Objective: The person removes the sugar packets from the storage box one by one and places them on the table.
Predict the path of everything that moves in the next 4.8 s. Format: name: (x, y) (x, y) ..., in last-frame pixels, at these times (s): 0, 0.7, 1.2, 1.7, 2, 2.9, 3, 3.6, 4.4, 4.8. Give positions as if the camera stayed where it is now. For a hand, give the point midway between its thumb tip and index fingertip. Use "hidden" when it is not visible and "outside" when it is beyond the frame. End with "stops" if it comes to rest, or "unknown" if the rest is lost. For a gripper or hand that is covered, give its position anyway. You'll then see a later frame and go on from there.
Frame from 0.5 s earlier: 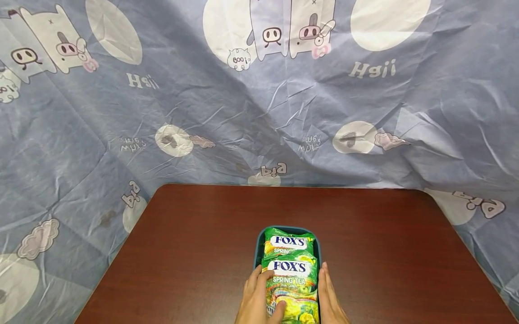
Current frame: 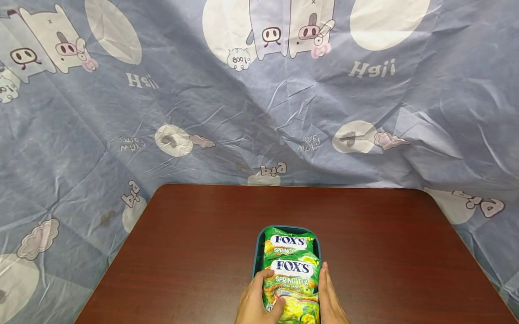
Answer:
green Fox's Spring Tea candy packet: (292, 291) (294, 291) (292, 288) (280, 285) (271, 279) (225, 258) (220, 255) (216, 251) (217, 256) (219, 256)
left hand: (285, 286) (289, 289) (290, 288) (279, 280) (269, 274) (222, 254) (217, 251) (214, 246) (215, 250) (218, 250)

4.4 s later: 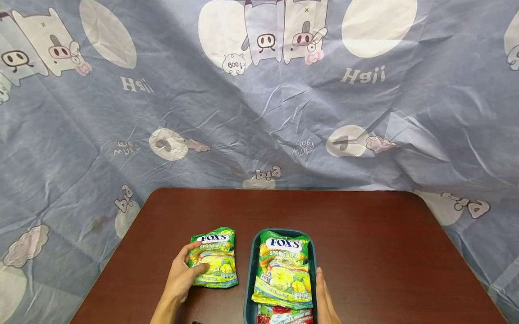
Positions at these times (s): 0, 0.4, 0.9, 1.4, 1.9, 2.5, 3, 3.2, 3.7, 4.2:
left hand: (211, 254) (213, 254) (217, 254) (219, 256) (207, 253) (208, 245) (215, 245) (220, 245) (251, 257) (265, 265)

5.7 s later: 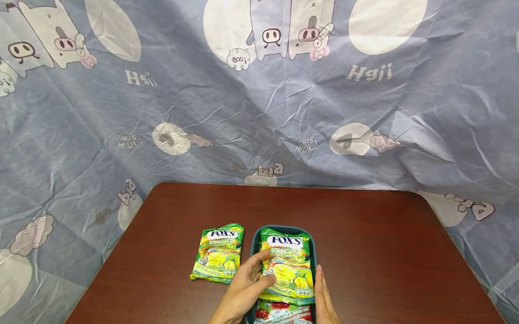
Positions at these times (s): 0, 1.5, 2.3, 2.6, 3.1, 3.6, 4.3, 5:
green Fox's Spring Tea candy packet: (286, 265) (288, 270) (287, 270) (285, 270) (276, 263) (255, 257) (223, 248) (188, 243)
left hand: (279, 261) (286, 266) (288, 268) (287, 267) (274, 263) (253, 257) (219, 247) (185, 241)

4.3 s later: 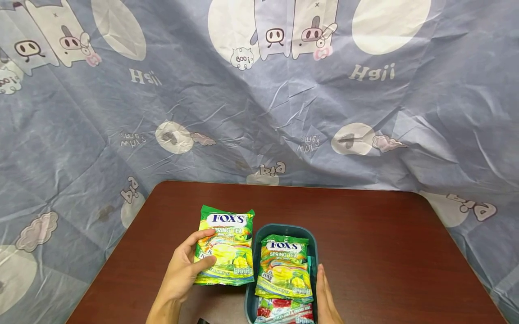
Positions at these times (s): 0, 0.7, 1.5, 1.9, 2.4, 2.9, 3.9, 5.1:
green Fox's Spring Tea candy packet: (225, 246) (190, 241) (170, 243) (171, 248) (175, 248) (180, 248) stops
left hand: (222, 245) (187, 239) (165, 241) (165, 244) (169, 245) (174, 246) (166, 242) (198, 230)

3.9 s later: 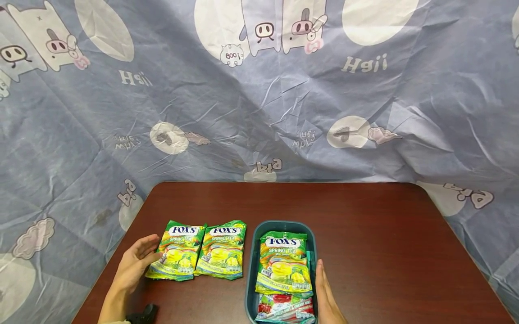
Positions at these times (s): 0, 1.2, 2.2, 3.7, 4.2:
left hand: (165, 244) (195, 230) (234, 240) (279, 253) (281, 253)

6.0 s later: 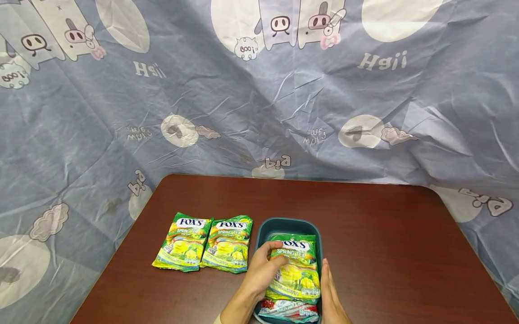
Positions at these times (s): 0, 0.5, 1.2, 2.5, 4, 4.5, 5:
green Fox's Spring Tea candy packet: (294, 266) (293, 265) (293, 264) (264, 250) (213, 254) (210, 263) (206, 274)
left hand: (293, 253) (294, 254) (294, 257) (263, 243) (209, 250) (206, 258) (204, 266)

